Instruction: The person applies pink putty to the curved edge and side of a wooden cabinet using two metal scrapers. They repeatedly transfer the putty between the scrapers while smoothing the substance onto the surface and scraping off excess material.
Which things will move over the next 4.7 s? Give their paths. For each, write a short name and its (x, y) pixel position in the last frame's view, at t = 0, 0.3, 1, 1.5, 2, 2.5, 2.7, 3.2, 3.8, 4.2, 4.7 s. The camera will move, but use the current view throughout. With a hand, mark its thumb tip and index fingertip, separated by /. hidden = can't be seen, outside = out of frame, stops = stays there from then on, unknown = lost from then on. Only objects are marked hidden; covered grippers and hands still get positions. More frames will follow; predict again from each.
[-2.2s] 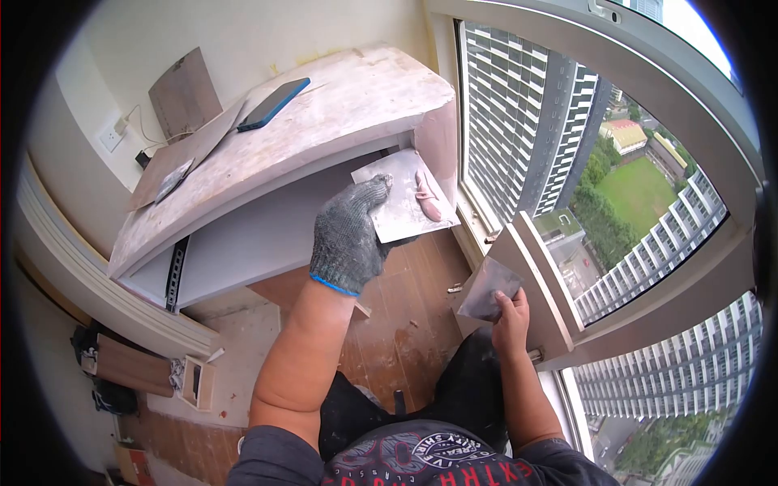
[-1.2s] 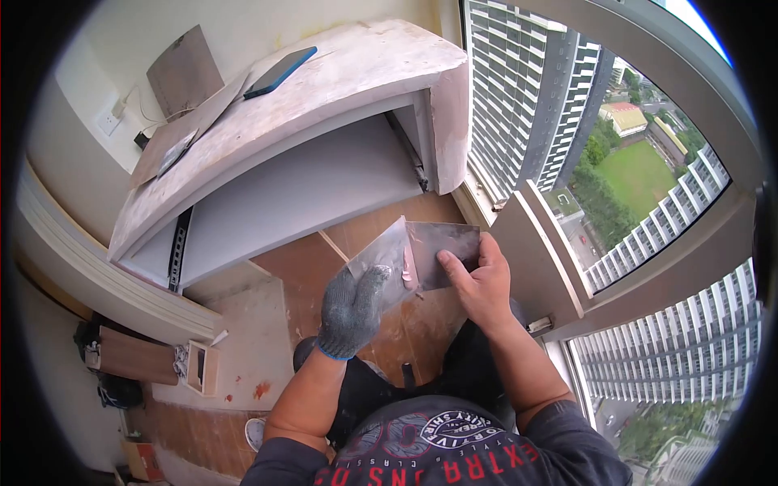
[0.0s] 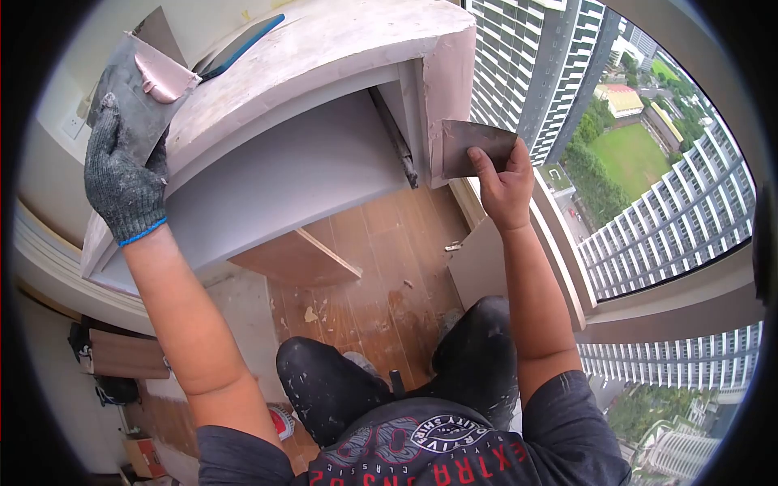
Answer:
large metal scraper: (142, 95) (143, 97) (142, 95) (142, 96) (142, 96) (144, 94) (146, 94) (148, 94) (145, 95) (399, 225) (415, 210)
small metal scraper: (478, 149) (479, 160) (465, 151) (483, 150) (467, 138) (488, 139) (473, 133) (486, 124) (486, 134) (514, 202) (522, 223)
left hand: (143, 112)/(119, 95) (155, 119)/(117, 97) (154, 120)/(119, 99) (161, 121)/(123, 100) (158, 121)/(122, 97) (151, 129)/(120, 98) (157, 131)/(123, 98) (156, 129)/(124, 98) (130, 116)/(115, 100) (383, 250)/(384, 216) (393, 230)/(406, 199)
right hand: (474, 150)/(486, 146) (477, 160)/(490, 161) (463, 150)/(476, 145) (479, 153)/(491, 144) (461, 141)/(477, 136) (481, 139)/(493, 134) (466, 135)/(479, 129) (480, 120)/(495, 123) (483, 137)/(496, 125) (518, 199)/(527, 188) (528, 219)/(536, 208)

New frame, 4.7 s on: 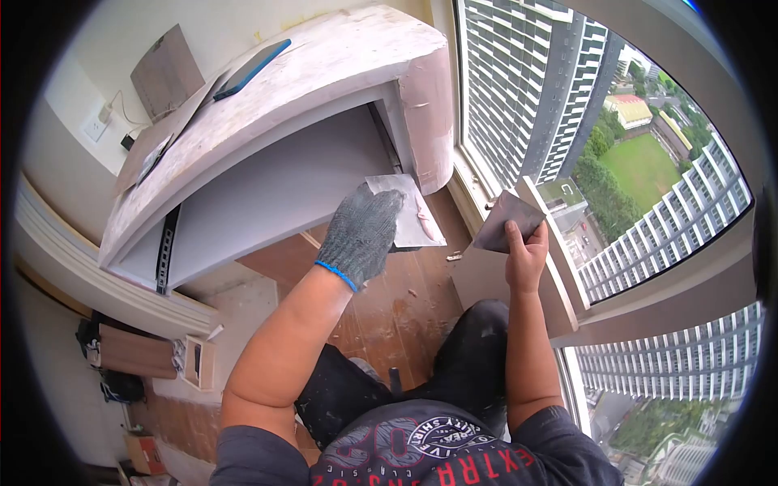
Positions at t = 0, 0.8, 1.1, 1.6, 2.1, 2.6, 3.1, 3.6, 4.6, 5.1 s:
large metal scraper: (402, 211) (401, 185) (393, 163) (328, 176) (193, 80) (194, 83) stops
small metal scraper: (507, 225) (509, 229) (504, 228) (494, 203) (450, 130) (444, 126) (461, 118) (453, 121) (477, 102) (456, 170)
left hand: (383, 229)/(394, 202) (376, 209)/(391, 175) (371, 187)/(379, 153) (298, 199)/(297, 171) (159, 86)/(172, 70) (162, 80)/(176, 70) (163, 90)/(177, 73) stops
right hand: (511, 220)/(520, 211) (512, 229)/(521, 215) (507, 227)/(516, 215) (497, 200)/(506, 186) (448, 131)/(460, 124) (441, 128)/(455, 123) (456, 114)/(469, 108) (446, 122)/(461, 113) (471, 96)/(484, 92) (450, 171)/(465, 166)

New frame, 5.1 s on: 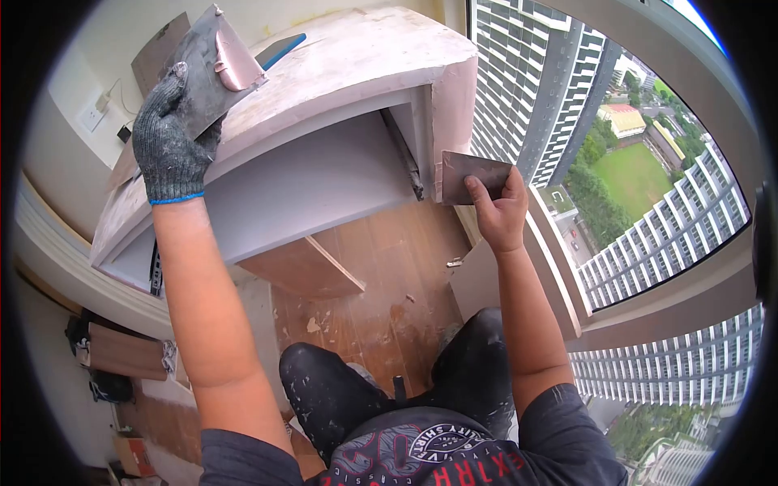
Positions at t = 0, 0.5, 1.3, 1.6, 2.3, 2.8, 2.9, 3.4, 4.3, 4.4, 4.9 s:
large metal scraper: (213, 70) (213, 72) (205, 73) (204, 74) (380, 279) (363, 327) (344, 317) (353, 344) (175, 63) (191, 64) (194, 70)
small metal scraper: (474, 179) (466, 179) (479, 168) (495, 155) (474, 291) (419, 301) (421, 307) (396, 324) (471, 150) (468, 162) (485, 154)
left hand: (174, 77)/(187, 61) (173, 71)/(188, 58) (168, 76)/(176, 66) (169, 74)/(179, 65) (356, 281)/(358, 246) (343, 323)/(358, 293) (320, 324)/(327, 294) (357, 363)/(360, 346) (153, 93)/(156, 57) (169, 99)/(172, 56) (171, 106)/(176, 62)
right hand: (469, 179)/(483, 175) (459, 181)/(476, 180) (473, 165)/(483, 159) (491, 152)/(500, 148) (486, 282)/(465, 287) (422, 296)/(420, 286) (422, 300)/(419, 293) (403, 317)/(393, 306) (467, 170)/(483, 148) (456, 188)/(475, 162) (489, 166)/(488, 166)

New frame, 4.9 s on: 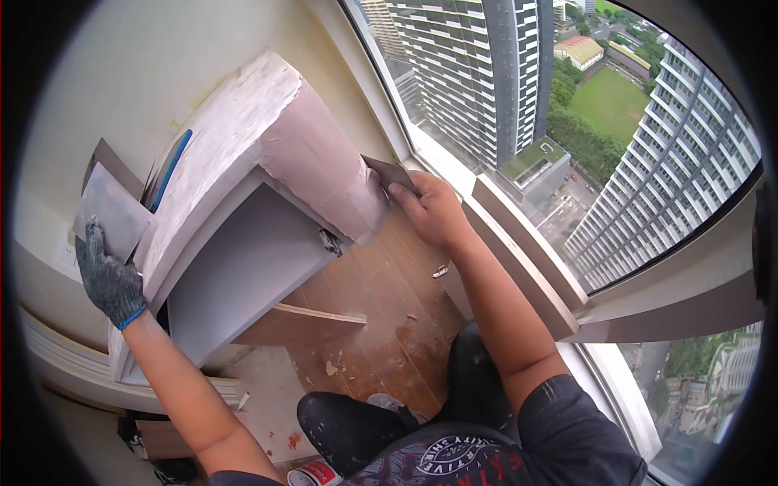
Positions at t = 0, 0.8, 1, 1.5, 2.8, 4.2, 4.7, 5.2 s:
small metal scraper: (390, 177) (389, 158) (382, 163) (363, 222) (346, 229) (336, 226) (421, 163) (386, 227)
right hand: (398, 190)/(400, 188) (399, 163)/(397, 156) (392, 168)/(385, 156) (382, 248)/(366, 212) (360, 265)/(351, 223) (358, 258)/(341, 219) (427, 173)/(423, 159) (398, 253)/(393, 220)

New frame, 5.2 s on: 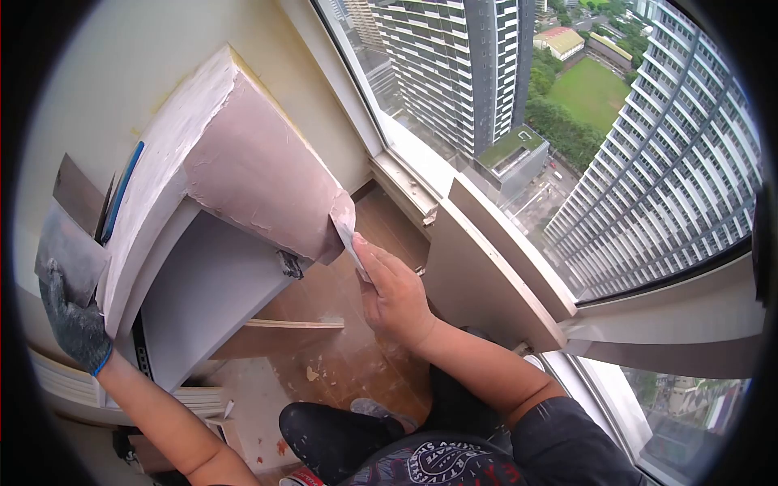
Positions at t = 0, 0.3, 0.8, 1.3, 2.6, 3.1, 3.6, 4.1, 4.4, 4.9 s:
small metal scraper: (350, 245) (371, 180) (343, 221) (346, 168) (352, 179) (358, 178) (376, 213) (346, 198) (329, 238) (333, 257)
left hand: (77, 282)/(54, 262) (78, 281)/(54, 265) (81, 280)/(56, 265) (81, 283)/(55, 267) (79, 290)/(54, 270) (80, 282)/(55, 260) (79, 281)/(57, 255) (75, 285)/(60, 250) stops
right hand: (366, 273)/(357, 239) (384, 188)/(380, 180) (376, 250)/(363, 228) (359, 170)/(358, 167) (366, 189)/(359, 176) (372, 200)/(366, 177) (382, 237)/(379, 212) (352, 218)/(347, 197) (344, 276)/(331, 239) (340, 282)/(337, 255)

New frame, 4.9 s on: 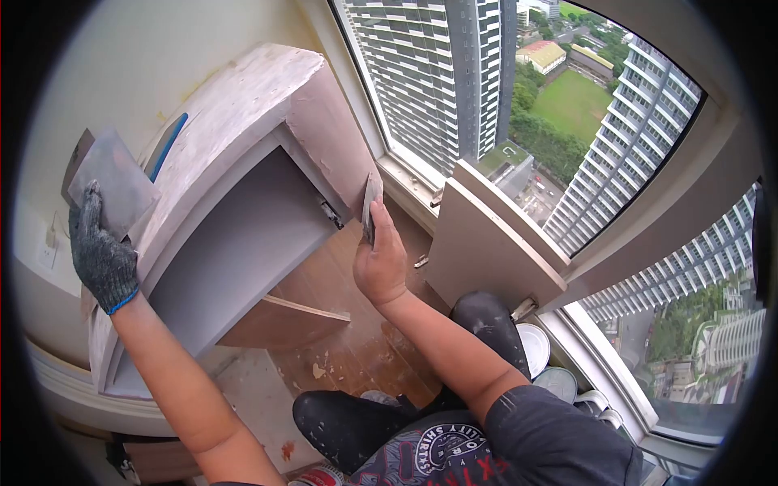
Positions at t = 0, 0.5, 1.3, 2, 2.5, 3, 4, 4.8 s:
small metal scraper: (371, 208) (390, 168) (396, 192) (409, 188) (392, 184) (358, 225) (384, 172) (371, 213)
right hand: (375, 232)/(377, 202) (397, 177)/(395, 165) (399, 218)/(401, 189) (412, 206)/(413, 183) (401, 204)/(396, 182) (362, 251)/(361, 219) (392, 189)/(388, 167) (377, 244)/(375, 206)

